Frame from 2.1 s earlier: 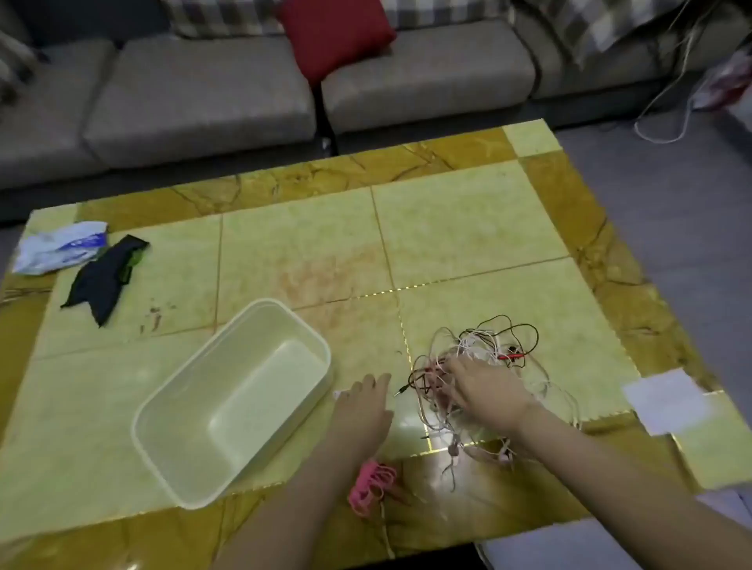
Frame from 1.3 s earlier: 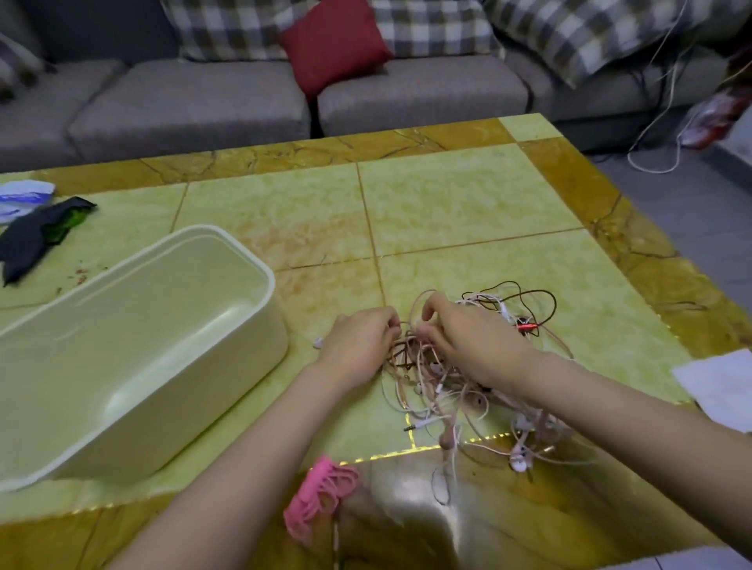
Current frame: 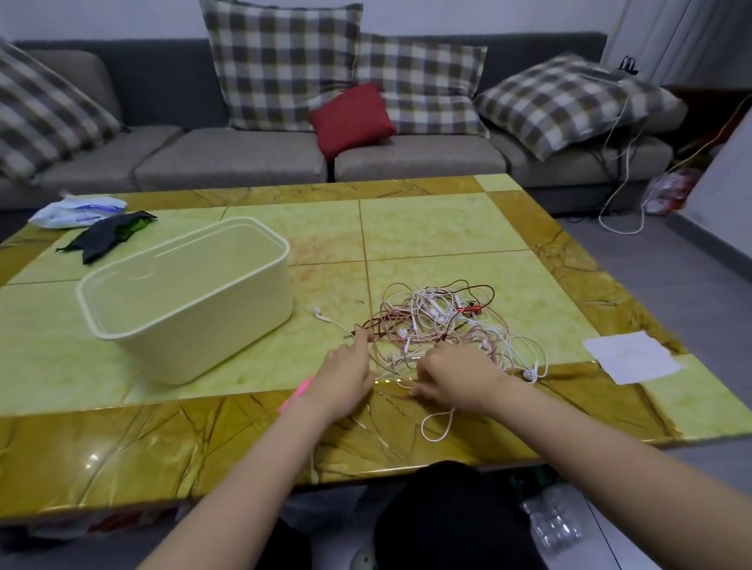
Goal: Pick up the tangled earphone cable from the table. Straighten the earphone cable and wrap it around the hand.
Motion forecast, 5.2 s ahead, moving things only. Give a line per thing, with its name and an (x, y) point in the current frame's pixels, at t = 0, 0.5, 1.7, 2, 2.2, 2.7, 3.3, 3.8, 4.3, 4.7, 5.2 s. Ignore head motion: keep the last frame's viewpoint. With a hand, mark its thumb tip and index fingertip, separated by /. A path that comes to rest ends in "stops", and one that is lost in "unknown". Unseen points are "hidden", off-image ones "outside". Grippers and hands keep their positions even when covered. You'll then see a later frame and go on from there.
tangled bunch of earphone cables: (437, 333) (423, 338) (434, 352) (409, 361) (409, 360) (426, 364) (408, 366) (400, 367) (403, 362) (403, 366) (419, 363)
white earphone cable: hidden hidden (392, 235) (367, 241) (375, 267) (400, 281) (356, 290) (339, 289) (328, 304) (340, 305) (388, 314)
left hand: (367, 363)/(373, 333) (335, 331)/(347, 335) (355, 301)/(366, 312) (320, 260)/(335, 258) (328, 278)/(339, 277) (435, 323)/(445, 325) (364, 291)/(382, 303) (335, 287)/(355, 302) (304, 294)/(325, 303) (336, 301)/(356, 313) (395, 318)/(413, 325)
right hand: (405, 383)/(428, 375) (434, 318)/(437, 322) (443, 210)/(429, 223) (420, 284)/(414, 300) (442, 286)/(439, 309) (396, 269)/(387, 276) (375, 340)/(368, 311) (385, 316)/(385, 325) (446, 307)/(442, 318) (470, 336)/(455, 346) (389, 388)/(393, 387)

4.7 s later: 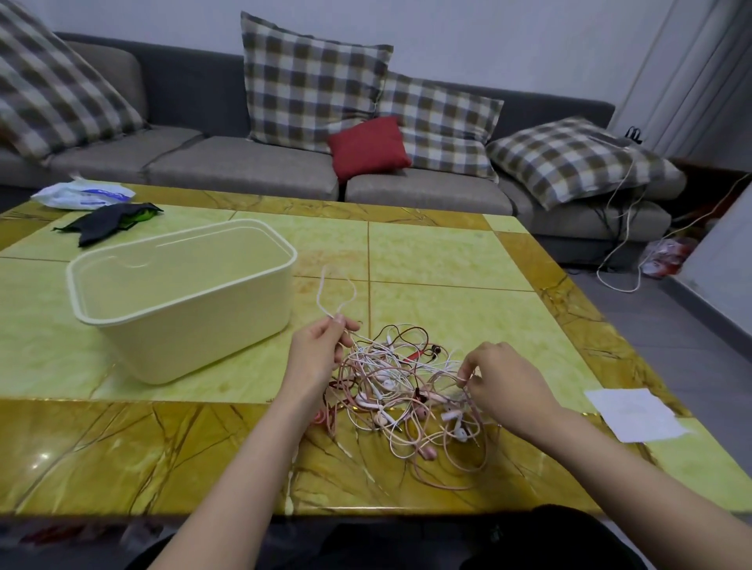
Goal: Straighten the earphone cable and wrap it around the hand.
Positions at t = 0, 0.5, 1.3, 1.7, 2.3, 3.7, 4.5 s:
tangled bunch of earphone cables: (399, 394) (417, 392) (415, 397) (413, 404) (424, 403) stops
white earphone cable: (343, 320) (392, 335) (367, 326) (393, 357) (431, 342) (413, 321) (415, 339)
left hand: (339, 315)/(359, 330) (399, 340)/(417, 350) (371, 330)/(387, 339) (387, 382)/(402, 389) (395, 355)/(398, 362) (402, 335)/(399, 342) (412, 343)/(414, 338)
right hand: (473, 370)/(457, 379) (383, 415)/(386, 414) (485, 344)/(476, 332) (388, 369)/(383, 346) (476, 315)/(465, 323) (427, 293)/(424, 300) (428, 325)/(421, 335)

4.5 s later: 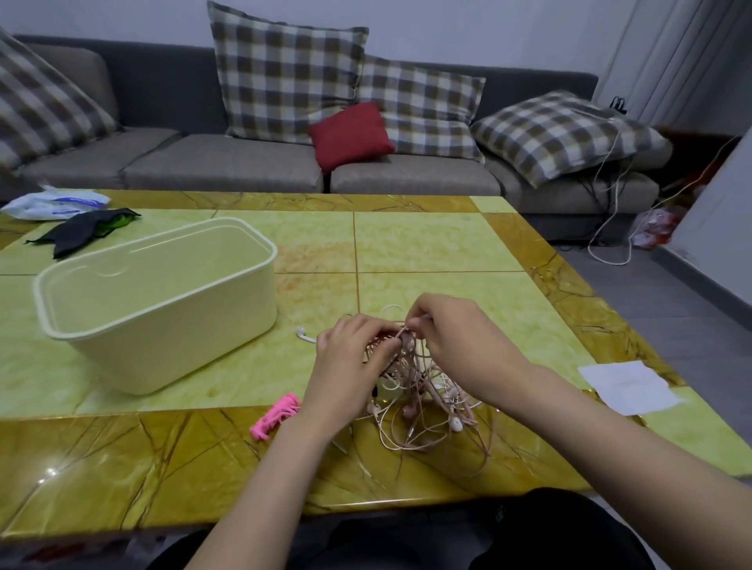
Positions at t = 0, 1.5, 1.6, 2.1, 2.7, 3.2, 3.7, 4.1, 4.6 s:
tangled bunch of earphone cables: (414, 388) (403, 405) (404, 406) (403, 402) (414, 405) (412, 399) (406, 407) (414, 394) (410, 397)
white earphone cable: (402, 329) (394, 337) (394, 338) (396, 333) (419, 310) (422, 327) (410, 346) (425, 316) (403, 355)
left hand: (399, 333)/(401, 327) (386, 317)/(394, 332) (386, 317)/(391, 336) (373, 336)/(371, 323) (400, 347)/(400, 367) (399, 319)/(408, 322) (412, 342)/(406, 352) (402, 341)/(401, 351) (400, 344)/(409, 345)
right hand: (414, 313)/(407, 324) (404, 325)/(397, 331) (388, 332)/(392, 335) (404, 320)/(399, 332) (460, 256)/(441, 278) (479, 334)/(460, 305) (410, 321)/(411, 337) (457, 275)/(448, 294) (401, 334)/(396, 318)

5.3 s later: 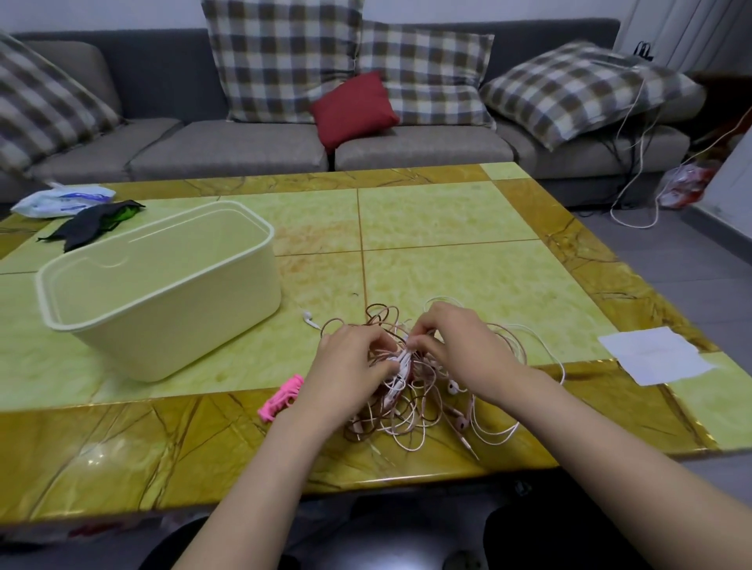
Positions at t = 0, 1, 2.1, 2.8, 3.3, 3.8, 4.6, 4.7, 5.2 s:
white earphone cable: (403, 356) (395, 319) (403, 321) (481, 247) (435, 252) (486, 292) (365, 264) (370, 255) (451, 321)
left hand: (402, 359)/(401, 349) (387, 345)/(390, 340) (396, 332)/(393, 287) (372, 309)/(377, 330) (336, 219)/(357, 258) (366, 233)/(407, 234) (317, 244)/(352, 269) (332, 234)/(370, 258) (462, 239)/(488, 280)
right hand: (403, 334)/(408, 339) (412, 310)/(406, 318) (410, 322)/(413, 331) (497, 222)/(496, 248) (510, 259)/(520, 305) (542, 255)/(534, 307) (591, 263)/(586, 300) (583, 198)/(569, 237) (454, 258)/(476, 295)

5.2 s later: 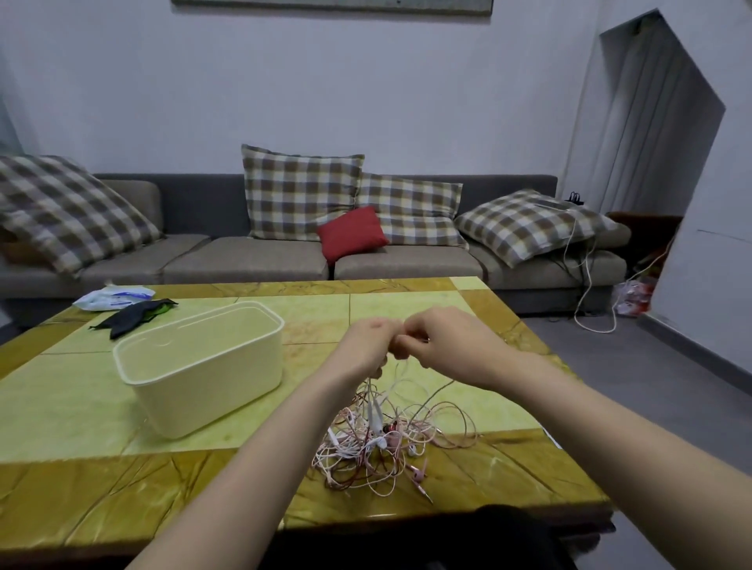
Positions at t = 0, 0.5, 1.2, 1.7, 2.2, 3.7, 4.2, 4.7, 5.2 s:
white earphone cable: (388, 370) (356, 369) (352, 354) (373, 325) (390, 365) (335, 375) (356, 388) (352, 384) (348, 388)
left hand: (395, 325)/(408, 347) (305, 349)/(316, 361) (344, 328)/(361, 341) (353, 328)/(370, 344) (379, 341)/(387, 364) (324, 326)/(345, 325) (361, 375)/(381, 386) (343, 348)/(369, 337) (354, 358)/(367, 381)
right hand: (387, 333)/(401, 355) (414, 384)/(425, 400) (358, 327)/(365, 329) (447, 297)/(452, 305) (419, 354)/(419, 323) (358, 378)/(353, 390) (362, 359)/(372, 373) (379, 392)/(367, 413) (367, 402)/(367, 420)

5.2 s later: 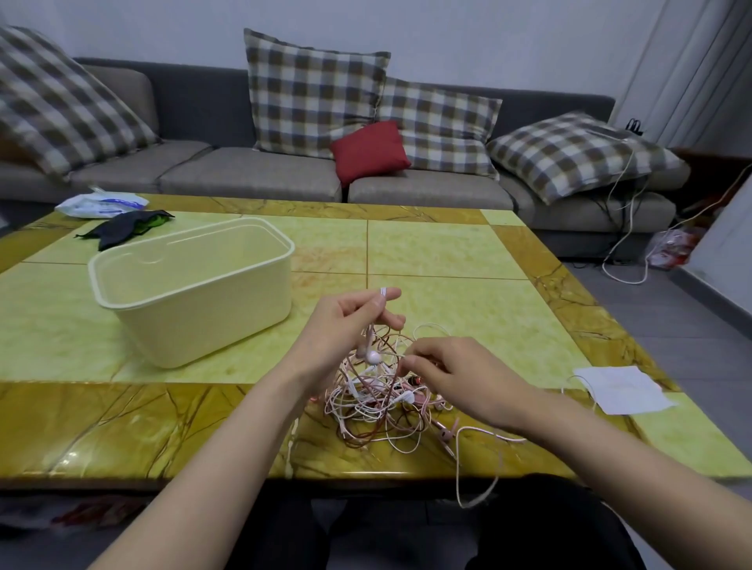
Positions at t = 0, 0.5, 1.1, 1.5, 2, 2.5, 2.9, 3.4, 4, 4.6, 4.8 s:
white earphone cable: (375, 335) (398, 350) (377, 313) (404, 343) (398, 343) (394, 317) (396, 339) (403, 361) (386, 338) (414, 369) (411, 375)
left hand: (384, 298)/(400, 328) (401, 319)/(434, 326) (369, 268)/(394, 263) (406, 332)/(419, 352) (402, 318)/(441, 317) (390, 280)/(414, 260) (399, 329)/(414, 349) (414, 336)/(444, 349) (395, 298)/(414, 328) (414, 349)/(401, 375) (414, 356)/(407, 383)
right hand: (398, 354)/(395, 375) (419, 301)/(421, 322) (406, 351)/(394, 376) (407, 348)/(401, 374) (430, 312)/(432, 346) (416, 343)/(412, 381) (407, 363)/(403, 389) (429, 329)/(434, 356) (403, 380)/(396, 397) (407, 365)/(413, 352) (404, 366)/(393, 343)

